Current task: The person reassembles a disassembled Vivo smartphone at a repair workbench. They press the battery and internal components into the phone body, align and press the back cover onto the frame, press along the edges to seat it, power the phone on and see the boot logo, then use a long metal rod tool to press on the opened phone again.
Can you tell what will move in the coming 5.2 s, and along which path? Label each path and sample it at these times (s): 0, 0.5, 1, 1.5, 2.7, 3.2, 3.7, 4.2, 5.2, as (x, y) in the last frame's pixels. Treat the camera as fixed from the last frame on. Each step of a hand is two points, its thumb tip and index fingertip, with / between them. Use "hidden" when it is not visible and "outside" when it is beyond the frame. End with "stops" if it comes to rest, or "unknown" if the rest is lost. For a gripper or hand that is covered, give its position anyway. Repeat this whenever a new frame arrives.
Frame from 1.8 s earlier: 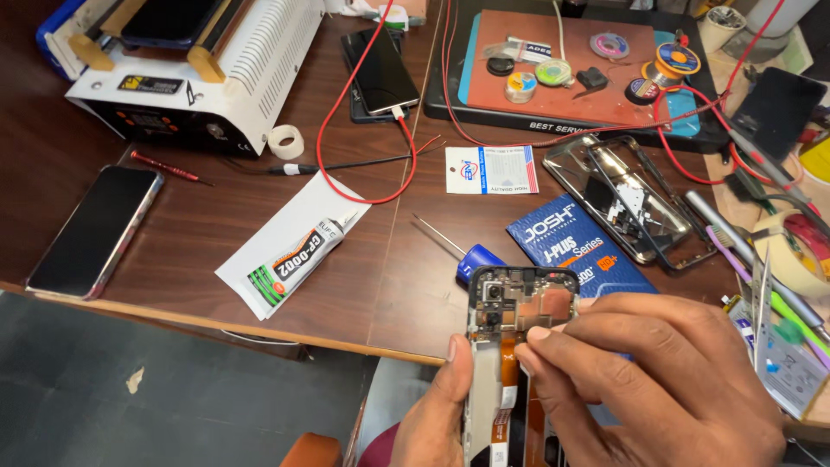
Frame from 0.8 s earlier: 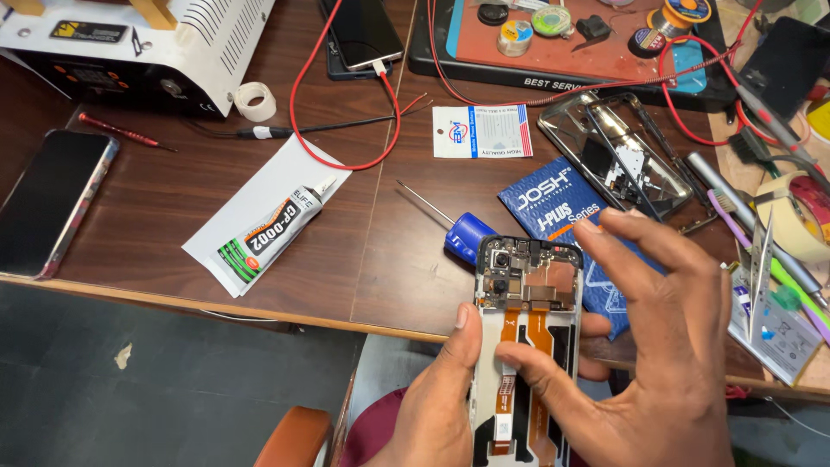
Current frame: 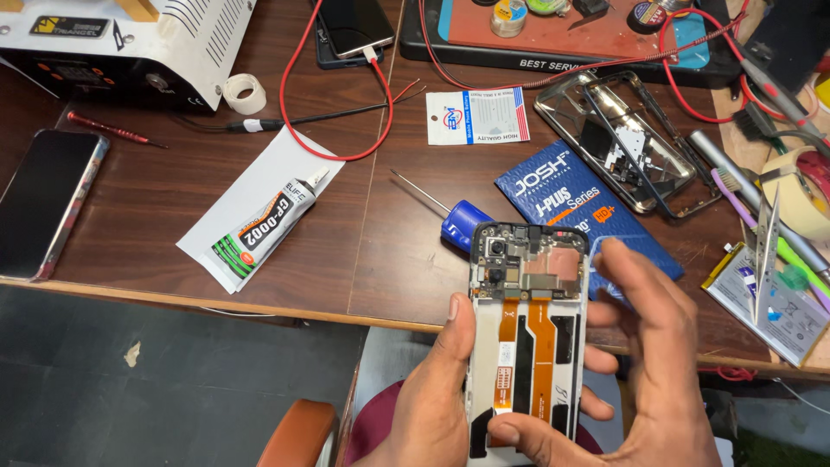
opened Vivo smartphone body: (527, 344) (522, 363) (463, 348) (443, 338) (508, 316) (489, 304) (444, 284) (386, 243) (357, 220)
left hand: (448, 292)/(564, 273) (438, 320)/(562, 305) (364, 290)/(495, 254) (341, 287)/(477, 260) (446, 289)/(529, 256) (419, 265)/(516, 247) (375, 225)/(493, 223) (311, 190)/(430, 175) (280, 192)/(401, 186)
right hand: (503, 422)/(632, 252) (505, 430)/(550, 323) (451, 431)/(514, 298) (438, 418)/(508, 294) (527, 312)/(592, 265) (518, 334)/(588, 293) (515, 379)/(524, 352) (439, 334)/(523, 215) (370, 236)/(484, 131)

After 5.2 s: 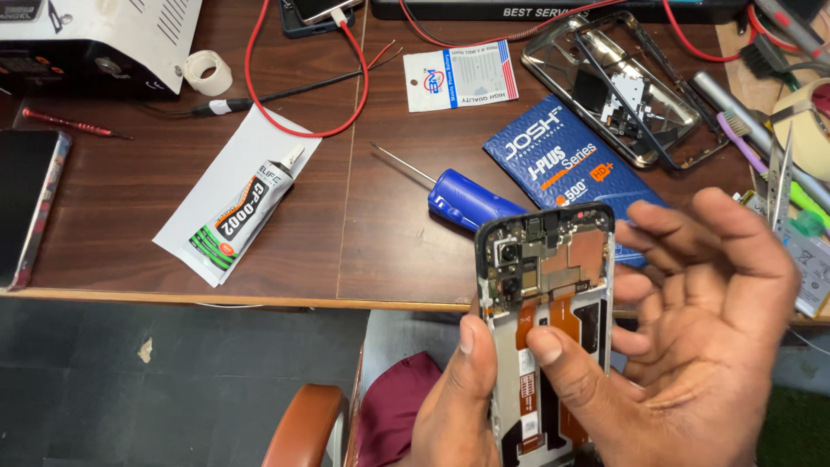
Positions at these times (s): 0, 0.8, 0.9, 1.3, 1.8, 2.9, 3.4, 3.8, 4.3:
opened Vivo smartphone body: (550, 337) (550, 376) (554, 380) (549, 382) (557, 409) (555, 422) (536, 406) (530, 387) (530, 358)
left hand: (454, 314)/(573, 274) (429, 356)/(558, 292) (437, 358)/(565, 295) (445, 369)/(577, 305) (470, 430)/(578, 306) (456, 464)/(582, 318) (450, 424)/(558, 318) (427, 355)/(568, 302) (437, 312)/(563, 289)
right hand: (543, 338)/(712, 216) (545, 379)/(574, 358) (561, 391)/(584, 374) (607, 446)/(620, 433) (573, 414)/(609, 393) (535, 454)/(558, 400) (518, 437)/(533, 383) (550, 388)/(654, 272) (552, 413)/(595, 364)

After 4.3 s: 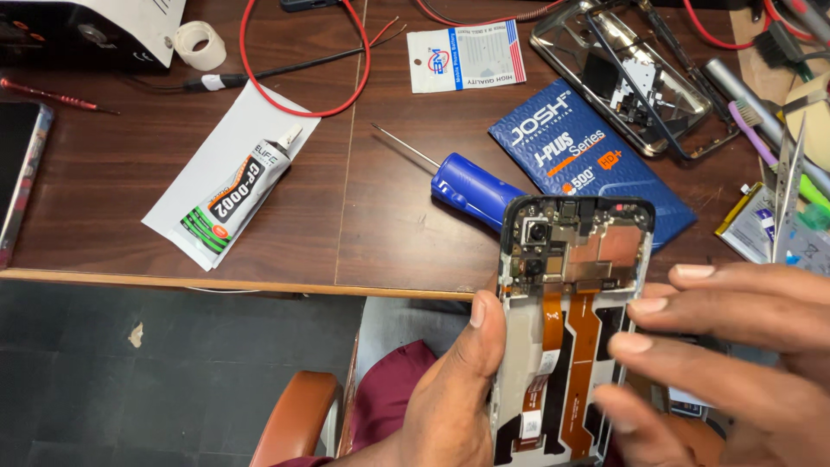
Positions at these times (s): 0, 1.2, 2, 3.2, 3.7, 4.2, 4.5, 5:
opened Vivo smartphone body: (565, 335) (561, 295) (570, 285) (563, 287) (491, 266) (486, 272) (491, 263) (462, 220)
silver Vivo battery: (778, 233) (778, 233) (778, 233) (778, 233) (778, 233) (822, 180) outside (541, 265)
purple JOSH sticker: (766, 221) (766, 221) (766, 221) (766, 221) (766, 221) (660, 240) (606, 250) (530, 265)
left hand: (471, 287)/(596, 268) (486, 244)/(583, 223) (519, 230)/(603, 227) (507, 247)/(574, 250) (433, 210)/(512, 202) (429, 212)/(510, 199) (432, 202)/(518, 193) (377, 231)/(454, 140)
right hand: (586, 390)/(636, 340) (550, 285)/(610, 164) (582, 265)/(617, 163) (589, 242)/(627, 164) (745, 255)/(782, 202) (751, 256)/(800, 212) outside (577, 308)/(572, 246)

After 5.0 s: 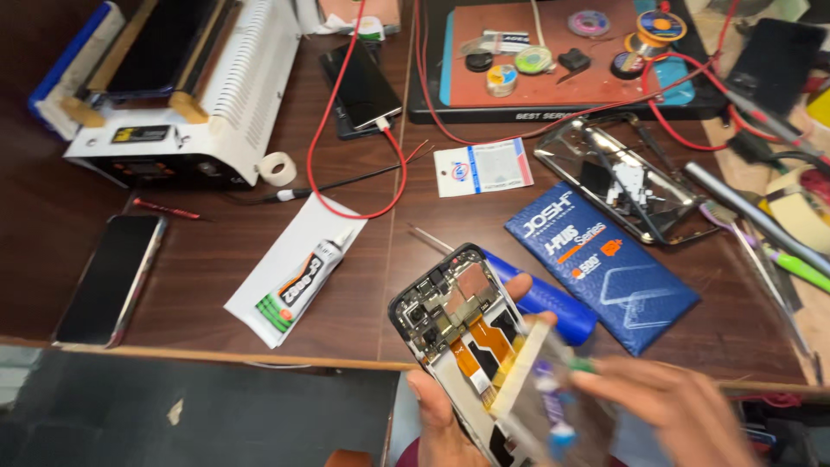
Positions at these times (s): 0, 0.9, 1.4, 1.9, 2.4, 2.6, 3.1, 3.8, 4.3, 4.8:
opened Vivo smartphone body: (480, 357) (497, 390) (531, 399) (605, 466) outside outside outside outside outside outside
silver Vivo battery: (558, 402) (519, 422) (544, 447) outside outside outside outside outside outside outside
purple JOSH sticker: (550, 393) (523, 398) (547, 387) outside outside outside outside outside outside outside
small blue film tab: (560, 438) (523, 443) hidden hidden hidden hidden hidden hidden hidden hidden
left hand: (404, 376)/(472, 275) (404, 428)/(505, 297) (538, 407)/(533, 308) outside/(626, 367) outside/(631, 382) outside/(634, 385) outside/(641, 386) outside/(669, 392) outside/(698, 404) outside/(676, 402)
right hand: (608, 429)/(596, 363) (543, 418)/(543, 379) (563, 466)/(577, 412) (694, 416)/(667, 333) (668, 426)/(651, 354) (665, 422)/(654, 353) (677, 425)/(668, 348) (707, 440)/(679, 354) (719, 442)/(687, 363) (706, 440)/(674, 376)

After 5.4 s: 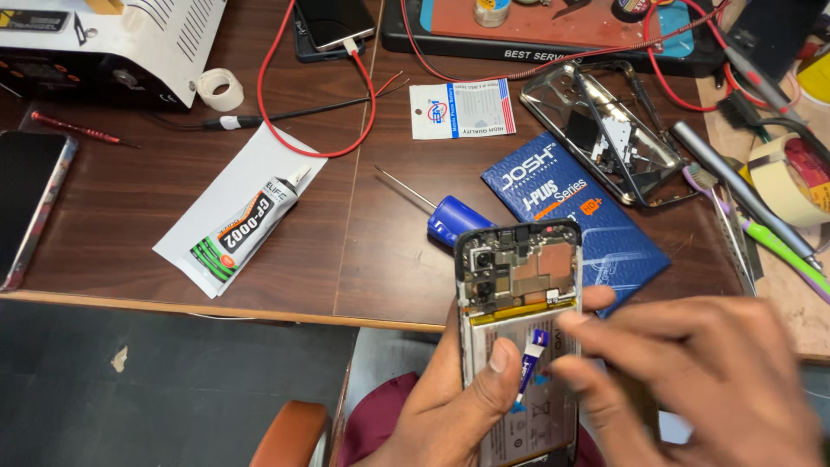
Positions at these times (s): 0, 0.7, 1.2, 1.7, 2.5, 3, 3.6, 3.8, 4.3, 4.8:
opened Vivo smartphone body: (521, 344) (489, 339) (497, 347) (497, 349) (496, 352) (496, 343) (484, 336) (476, 333) (479, 330) (459, 318)
silver Vivo battery: (523, 383) (495, 367) (503, 378) (503, 378) (503, 381) (502, 367) (494, 360) (485, 357) (489, 357) (465, 340)
purple JOSH sticker: (530, 361) (664, 300) (721, 274) (725, 269) hidden hidden hidden hidden hidden hidden
small blue film tab: hidden (478, 389) (485, 402) (487, 403) (488, 404) (515, 402) (539, 400) hidden hidden hidden
left hand: (503, 338)/(539, 267) (460, 311)/(514, 243) (458, 311)/(521, 249) (462, 319)/(516, 249) (460, 317)/(515, 255) (462, 307)/(512, 250) (444, 300)/(496, 244) (436, 303)/(490, 243) (514, 347)/(496, 249) (497, 338)/(471, 247)
right hand: (577, 354)/(594, 303) (637, 388)/(653, 377) (725, 311)/(735, 287) (721, 311)/(752, 272) (581, 411)/(562, 363) (535, 422)/(528, 403) (588, 421)/(575, 401) (572, 424)/(571, 372) (529, 391)/(526, 375) (705, 251)/(723, 217)

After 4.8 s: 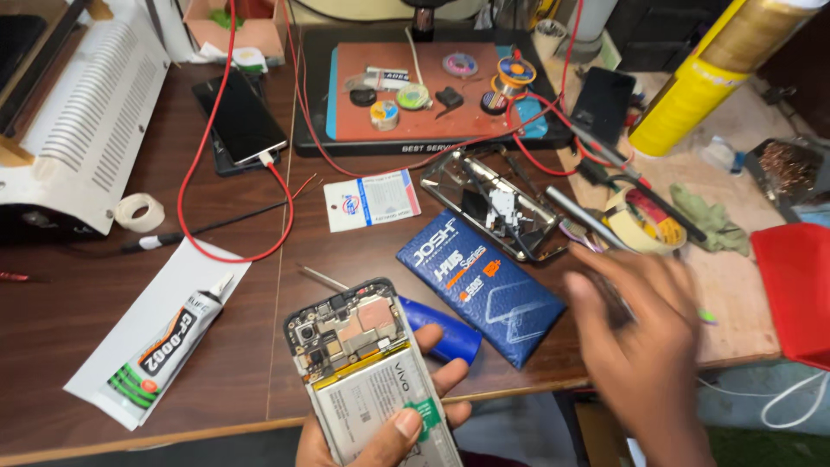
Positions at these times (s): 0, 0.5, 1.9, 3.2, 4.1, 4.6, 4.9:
opened Vivo smartphone body: (373, 396) (371, 376) (396, 337) (435, 376) (454, 388) (472, 380) (477, 387)
silver Vivo battery: (383, 418) (379, 394) (407, 346) (450, 363) (468, 376) (482, 384) (485, 388)
dark plastic phone frame: (508, 204) (541, 209) (446, 319) (443, 374) (460, 386) (471, 377) (474, 381)
left hand: (410, 409)/(380, 320) (404, 386)/(375, 308) (295, 329)/(413, 264) (359, 367)/(443, 328) (363, 383)/(468, 326) (374, 378)/(493, 334) (380, 383)/(497, 333)
right hand: (569, 290)/(573, 259) (565, 249)/(565, 233) (534, 376)/(520, 362) (424, 399)/(415, 358) (453, 421)/(434, 371) (455, 418)/(445, 358) (460, 425)/(452, 368)

